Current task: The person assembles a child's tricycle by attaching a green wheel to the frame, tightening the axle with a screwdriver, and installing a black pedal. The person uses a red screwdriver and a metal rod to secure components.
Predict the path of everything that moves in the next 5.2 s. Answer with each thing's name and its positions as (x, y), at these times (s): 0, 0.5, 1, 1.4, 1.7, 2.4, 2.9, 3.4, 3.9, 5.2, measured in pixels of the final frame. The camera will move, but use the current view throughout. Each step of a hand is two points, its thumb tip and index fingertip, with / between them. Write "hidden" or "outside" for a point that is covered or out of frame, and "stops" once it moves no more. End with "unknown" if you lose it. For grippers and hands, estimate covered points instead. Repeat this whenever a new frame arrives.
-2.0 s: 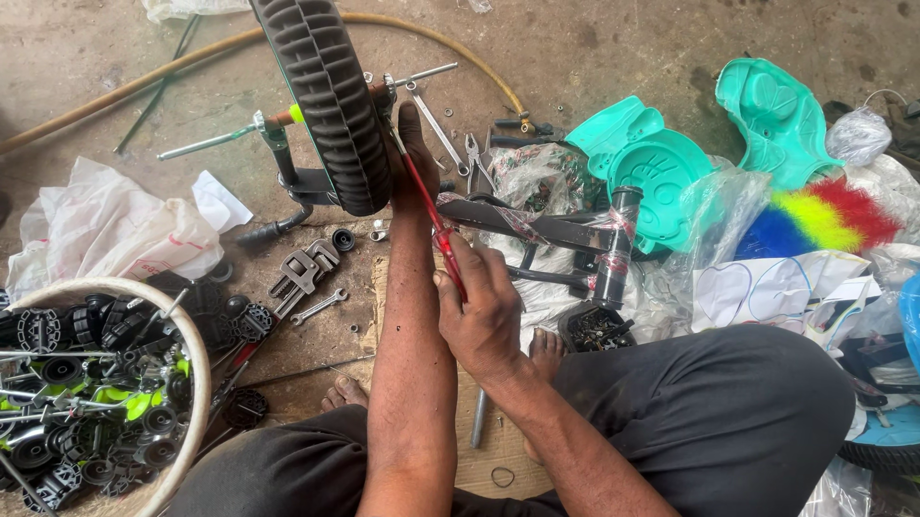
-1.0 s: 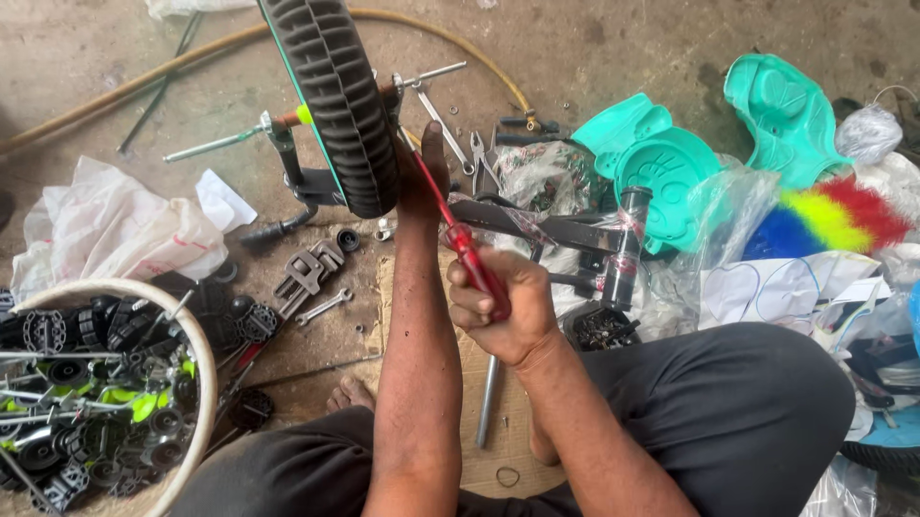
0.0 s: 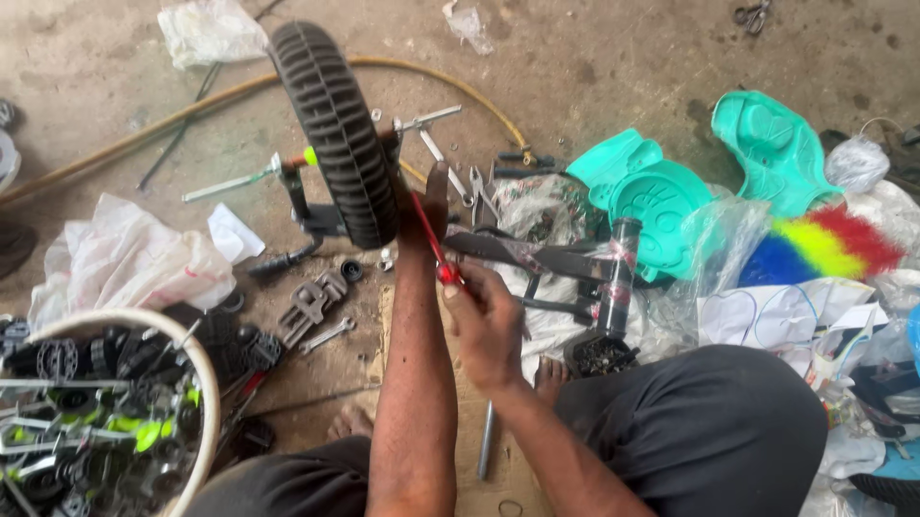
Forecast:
left hand: (443, 158)/(391, 133) (450, 164)/(401, 150) (439, 154)/(404, 149) (436, 158)/(395, 139) (435, 159)/(395, 139) (430, 159)/(395, 140) (429, 160)/(394, 141) (426, 164)/(388, 144) unknown
right hand: (456, 282)/(451, 264) (453, 294)/(447, 272) (434, 302)/(450, 262) (467, 288)/(447, 273) (452, 298)/(456, 280) (464, 292)/(449, 281) (446, 296)/(452, 275) (471, 284)/(437, 282) (449, 293)/(442, 274) (485, 279)/(444, 281)

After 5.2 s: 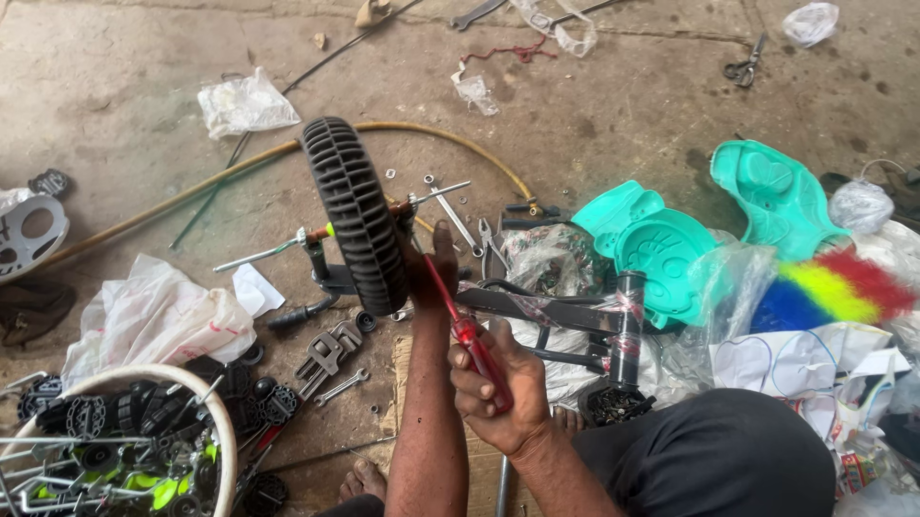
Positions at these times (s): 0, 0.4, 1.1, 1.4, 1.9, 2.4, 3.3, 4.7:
tricycle frame with green wheel: (356, 215) (355, 215) (354, 212) (353, 216) (364, 214) (380, 204) (407, 192) (402, 192)
red screwdriver: (456, 317) (482, 277) (389, 161) (381, 166) (493, 166) (549, 276) hidden hidden
left hand: (440, 222)/(401, 206) (433, 222)/(397, 203) (441, 223)/(398, 208) (449, 227)/(400, 212) (450, 219)/(408, 200) (453, 219)/(438, 199) (474, 234)/(449, 214) (321, 329)/(292, 335)
right hand: (496, 332)/(457, 333) (471, 323)/(474, 295) (408, 214)/(406, 202) (402, 199)/(403, 201) (459, 196)/(465, 174) (538, 264)/(532, 259) unknown

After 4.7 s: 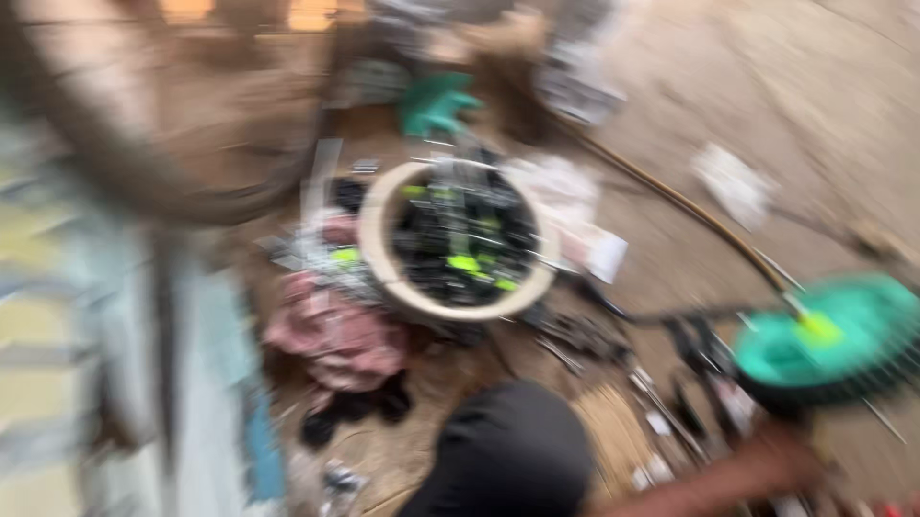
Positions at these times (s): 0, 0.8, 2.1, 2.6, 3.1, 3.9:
tricycle frame with green wheel: (831, 342) (807, 323) (783, 337) (787, 337) (775, 340) (775, 340)
red screwdriver: hidden outside (860, 490) (876, 492) (871, 485) (873, 499)
left hand: (641, 320)/(613, 299) (832, 411)/(809, 358) (820, 402)/(814, 379) (818, 410)/(809, 378) (817, 416)/(806, 381) (822, 427)/(808, 382)
right hand: (805, 398)/(774, 392) (775, 515)/(820, 511) (720, 499)/(777, 496) (776, 515)/(757, 488) (761, 497)/(760, 479) outside/(767, 491)

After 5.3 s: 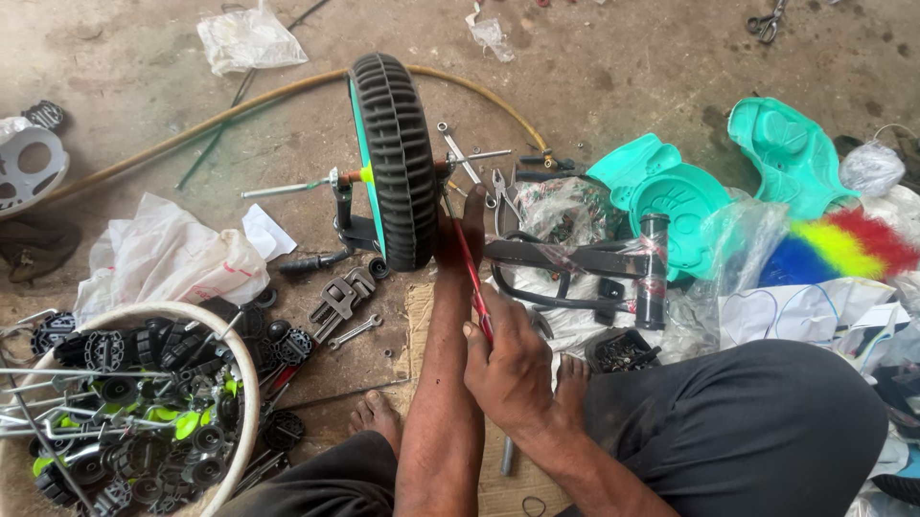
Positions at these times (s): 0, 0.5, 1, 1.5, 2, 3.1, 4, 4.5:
tricycle frame with green wheel: (394, 164) (392, 155) (381, 175) (384, 172) (371, 168) (370, 158) (359, 143) (336, 192)
red screwdriver: (473, 280) (480, 276) (485, 324) (430, 289) stops
left hand: (478, 185)/(438, 169) (475, 187)/(435, 162) (455, 188)/(432, 172) (451, 204)/(414, 175) (447, 198)/(403, 176) (442, 204)/(402, 175) (491, 225)/(471, 199) (240, 166)/(272, 155)
right hand: (469, 326)/(484, 287) (519, 287)/(483, 280) (495, 323)/(500, 302) (482, 201)/(473, 164) (473, 151)/(469, 140) (484, 164)/(458, 157) (516, 245)/(501, 230) (549, 199)/(538, 196)

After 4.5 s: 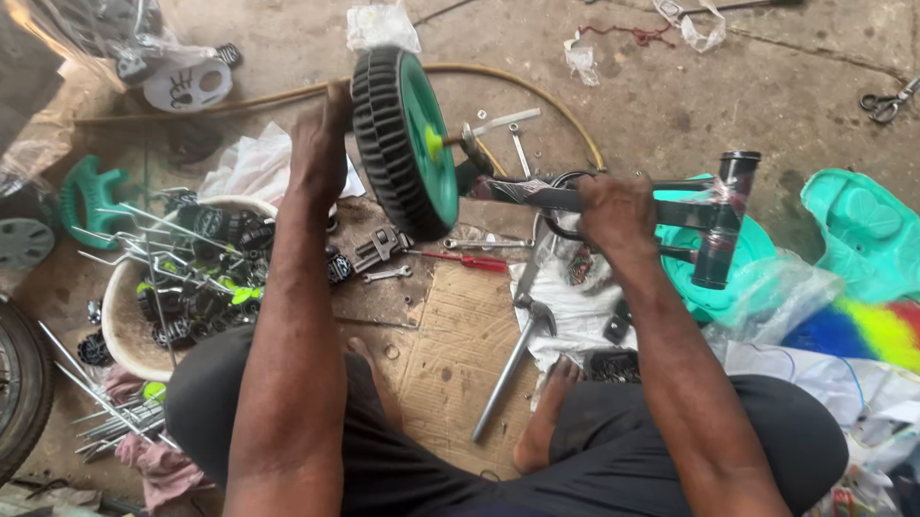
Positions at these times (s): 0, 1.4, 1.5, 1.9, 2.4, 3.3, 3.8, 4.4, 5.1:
tricycle frame with green wheel: (407, 144) (433, 100) (434, 99) (484, 137) (486, 190) (451, 170) (430, 213) (426, 205) (426, 205)
left hand: (337, 91)/(370, 104) (430, 137)/(412, 139) (452, 145)/(427, 143) (498, 196)/(481, 161) (471, 191)/(440, 145) (481, 187)/(438, 189) (422, 210)/(405, 212) (288, 295)/(287, 291) (335, 337)/(315, 342)
right hand: (593, 209)/(584, 205) (494, 71)/(499, 53) (451, 106)/(475, 41) (513, 129)/(504, 71) (519, 237)/(547, 223) (527, 180)/(529, 176) (456, 213)/(450, 209) (379, 315)/(374, 304) (356, 293)/(345, 275)

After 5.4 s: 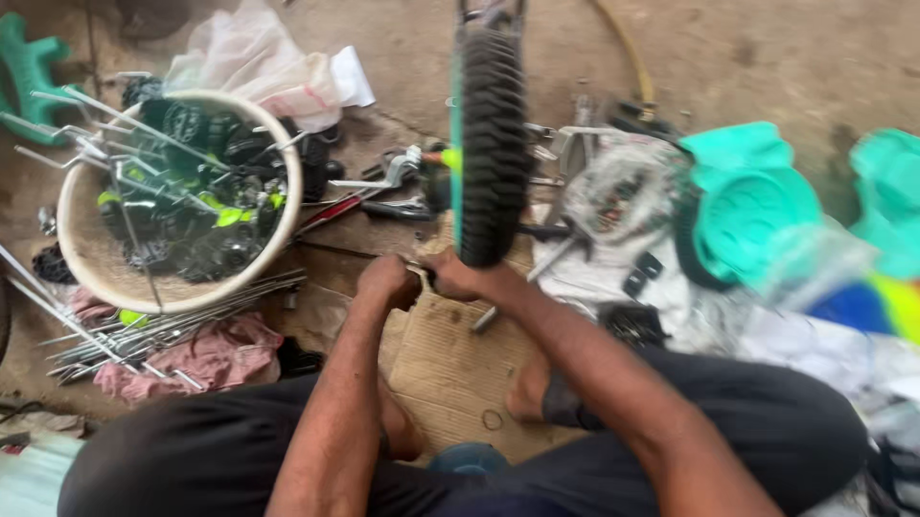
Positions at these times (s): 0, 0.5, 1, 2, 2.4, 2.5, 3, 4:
tricycle frame with green wheel: (489, 151) (489, 151) (489, 151) (442, 179) (458, 191) (474, 186) stops
black plastic pedal: hidden (834, 198) (699, 159) (585, 187) (612, 207) stops
black plastic pedal: (387, 272) (617, 257) (585, 243) (601, 260) (609, 268) (640, 269) (670, 269) hidden
left hand: (414, 293)/(404, 290) (626, 281)/(606, 257) (600, 245)/(585, 232) (548, 232)/(540, 220) (621, 272)/(613, 256) (663, 276)/(658, 245) (669, 207)/(690, 224) (618, 287)/(621, 273)
right hand: (443, 275)/(430, 274) (786, 196)/(837, 160) (704, 160)/(705, 142) (567, 207)/(581, 176) (630, 222)/(632, 194) (670, 222)/(650, 213) (724, 232)/(709, 231) (641, 247)/(641, 239)

